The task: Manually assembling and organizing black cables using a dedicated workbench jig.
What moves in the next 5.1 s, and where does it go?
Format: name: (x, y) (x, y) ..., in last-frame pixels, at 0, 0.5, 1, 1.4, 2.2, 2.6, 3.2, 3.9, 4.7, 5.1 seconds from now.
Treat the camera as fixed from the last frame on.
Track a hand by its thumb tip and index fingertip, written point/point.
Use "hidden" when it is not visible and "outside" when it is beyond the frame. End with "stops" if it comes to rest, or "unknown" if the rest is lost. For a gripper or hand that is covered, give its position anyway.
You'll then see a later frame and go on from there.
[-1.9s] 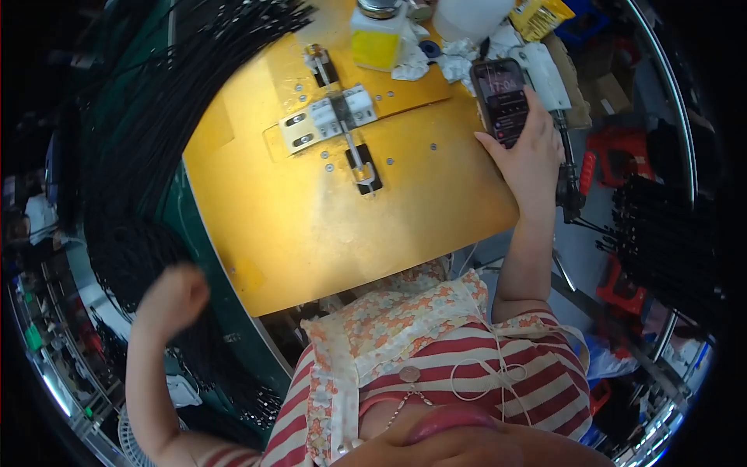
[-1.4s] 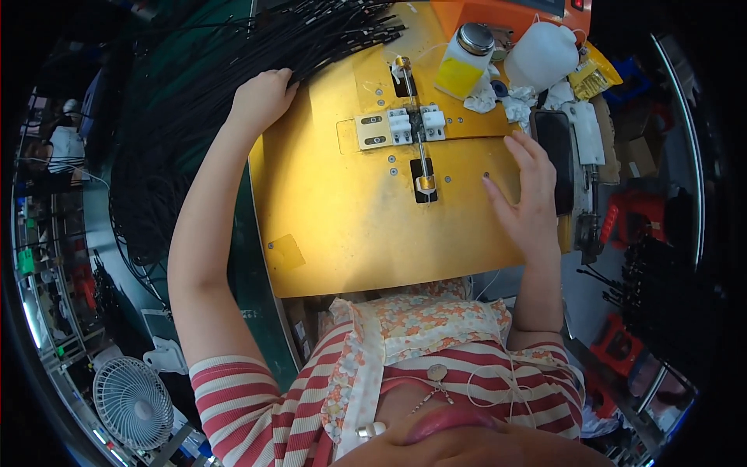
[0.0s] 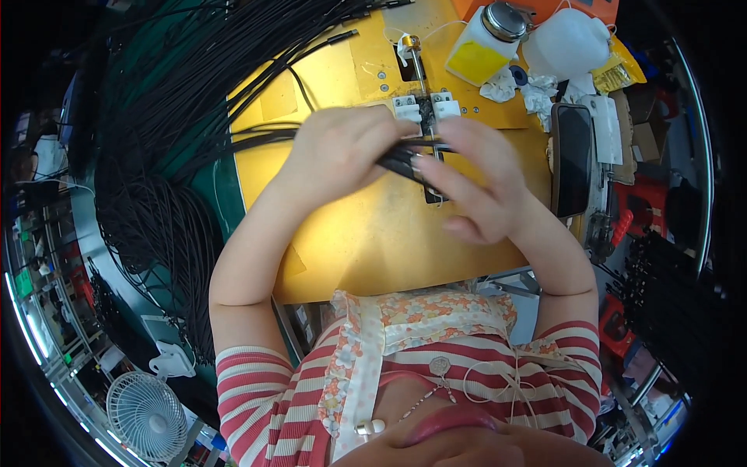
bunch of black cables: (341, 140) (339, 130) (336, 125) (338, 126) (328, 147) (344, 158) (339, 135) stops
left hand: (395, 154)/(404, 134) (389, 138)/(414, 118) (373, 138)/(405, 116) (376, 137)/(406, 115) (376, 160)/(395, 137) (385, 164)/(415, 134) (378, 139)/(406, 115) (376, 142)/(405, 115) (356, 145)/(410, 113) (365, 144)/(408, 115)
right hand: (441, 227)/(433, 168) (446, 138)/(442, 128) (444, 124)/(441, 113) (450, 129)/(443, 117) (449, 131)/(449, 121) (432, 161)/(429, 154) (443, 123)/(439, 117) (443, 151)/(440, 144) (437, 118)/(436, 111) (445, 124)/(446, 119)

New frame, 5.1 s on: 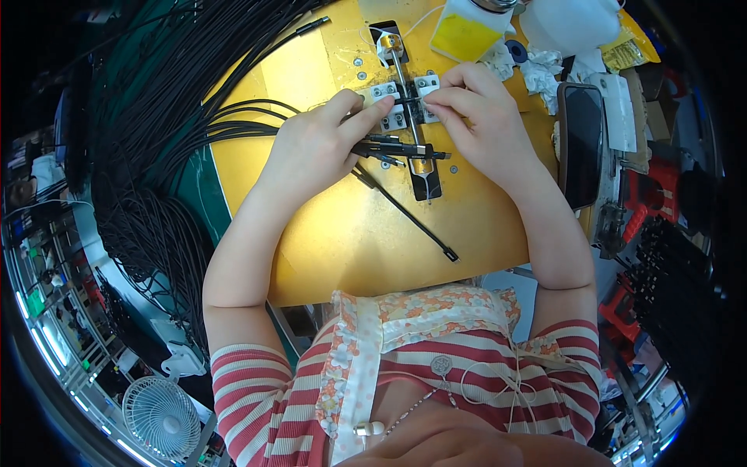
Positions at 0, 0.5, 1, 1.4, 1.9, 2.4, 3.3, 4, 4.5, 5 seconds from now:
bunch of black cables: (317, 133) (314, 138) (292, 170) (314, 162) (310, 173) (315, 165) (320, 128) (318, 130) (314, 168) (323, 188)
left hand: (349, 137)/(392, 103) (356, 141)/(380, 101) (338, 171)/(366, 134) (364, 169)/(378, 143) (371, 205)/(360, 185) (345, 179)/(388, 152) (358, 132)/(392, 99) (360, 134)/(390, 104) (378, 183)/(390, 153) (389, 220)/(387, 201)
right hand: (434, 110)/(435, 104) (431, 130)/(423, 121) (425, 140)/(417, 130) (429, 152)/(418, 144) (424, 167)/(417, 160) (436, 156)/(427, 152) (436, 109)/(429, 101) (414, 151)/(411, 139) (424, 166)/(422, 152) (405, 227)/(408, 200)

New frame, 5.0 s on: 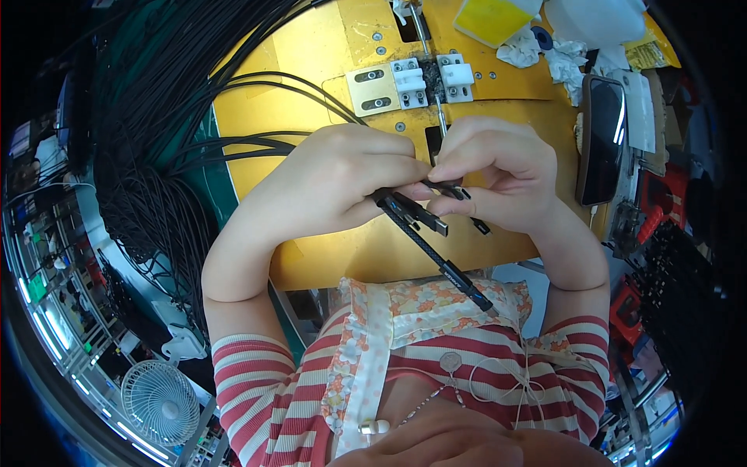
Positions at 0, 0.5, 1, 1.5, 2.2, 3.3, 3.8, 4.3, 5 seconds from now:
bunch of black cables: (338, 166) (341, 161) (320, 156) (341, 147) (336, 115) (332, 115) (323, 125) (330, 124) (333, 121)
left hand: (407, 203)/(406, 182) (408, 195)/(416, 173) (403, 188)/(418, 163) (391, 166)/(419, 144) (377, 109)/(411, 81) (383, 113)/(409, 83) (376, 136)/(397, 105) (393, 118)/(406, 97) (377, 106)/(411, 79)
right hand: (426, 211)/(431, 182) (416, 200)/(431, 173) (433, 246)/(429, 206) (454, 218)/(436, 186) (452, 85)/(454, 79) (453, 116)/(454, 106) (452, 115)/(451, 103) (446, 110)/(445, 101) (455, 88)/(453, 77)

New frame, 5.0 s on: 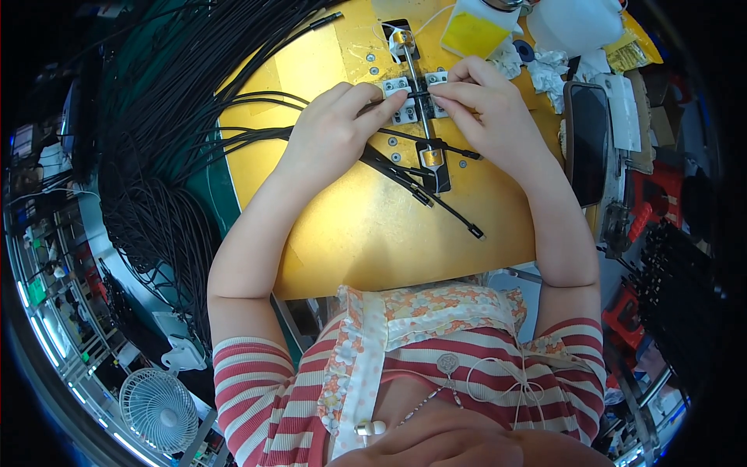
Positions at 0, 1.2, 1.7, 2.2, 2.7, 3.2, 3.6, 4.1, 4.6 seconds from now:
bunch of black cables: (329, 138) (332, 151) (326, 143) (332, 139) (327, 137) (320, 140) (313, 187) (186, 316) hidden
left hand: (369, 123)/(400, 97) (410, 167)/(409, 150) (379, 124)/(400, 97) (371, 124)/(399, 99) (368, 116)/(395, 94) (355, 110)/(360, 95) (347, 214)/(350, 167) (207, 345)/(203, 336) (202, 161)/(191, 145)
right hand: (441, 103)/(439, 93) (444, 152)/(438, 141) (440, 100)/(440, 95) (437, 120)/(439, 110) (492, 357)/(504, 348) (509, 376)/(532, 380) (517, 394)/(544, 392) (505, 416)/(531, 415) (463, 255)/(495, 268)

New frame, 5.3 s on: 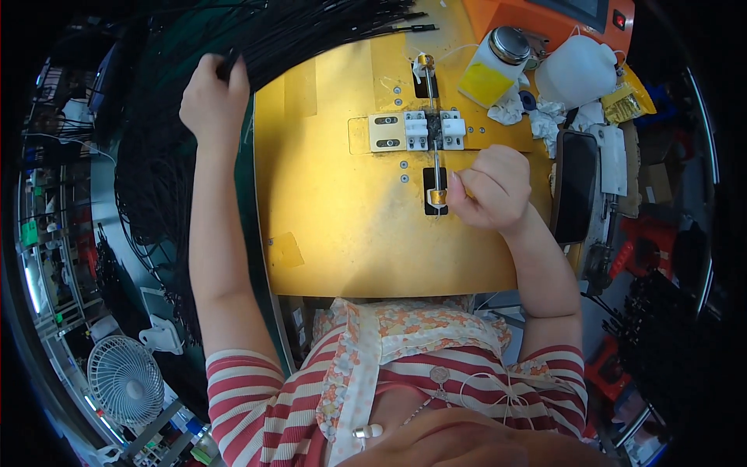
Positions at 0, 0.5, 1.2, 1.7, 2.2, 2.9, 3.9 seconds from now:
bunch of black cables: (226, 68) (345, 139) (346, 129) (345, 129) (347, 136) (340, 157) (341, 150)
left hand: (238, 57)/(225, 68) (407, 150)/(402, 137) (383, 143)/(421, 128) (376, 145)/(420, 128) (387, 151)/(419, 129) (375, 169)/(404, 151) (389, 147)/(420, 129)
right hand: (454, 175)/(468, 186) (449, 152)/(453, 140) (448, 137)/(449, 129) (448, 153)/(443, 138) (452, 155)/(453, 148) (440, 158)/(444, 149) (427, 180)/(428, 167)

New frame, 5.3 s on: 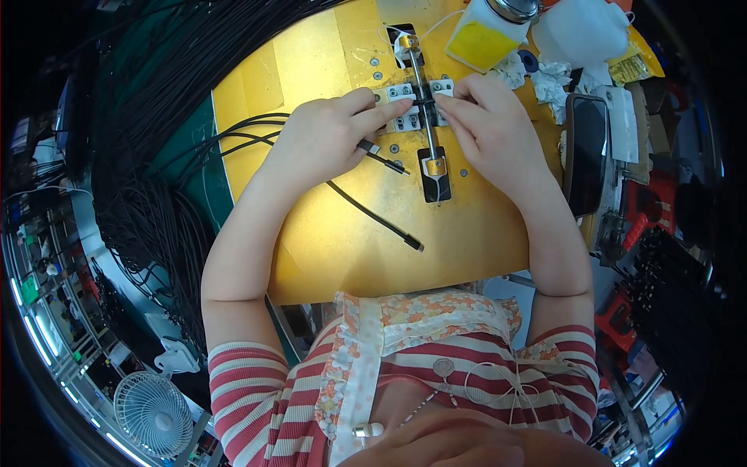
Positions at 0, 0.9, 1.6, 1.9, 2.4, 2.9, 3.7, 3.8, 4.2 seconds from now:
bunch of black cables: (309, 142) (294, 144) (308, 173) (313, 174) (311, 184) (310, 187) (287, 248) stops
left hand: (364, 135)/(407, 106) (362, 127)/(387, 99) (368, 126)/(405, 101) (376, 126)/(413, 102) (378, 124)/(405, 104) (376, 126)/(404, 106) (343, 232)/(338, 214) (273, 97)/(280, 62) (254, 79)/(249, 54)
right hand: (449, 114)/(447, 105) (450, 119)/(447, 110) (442, 105)/(444, 97) (464, 115)/(463, 105) outside (626, 5)/outside (433, 175)/(441, 177) (430, 181)/(436, 181) (427, 185)/(432, 184)

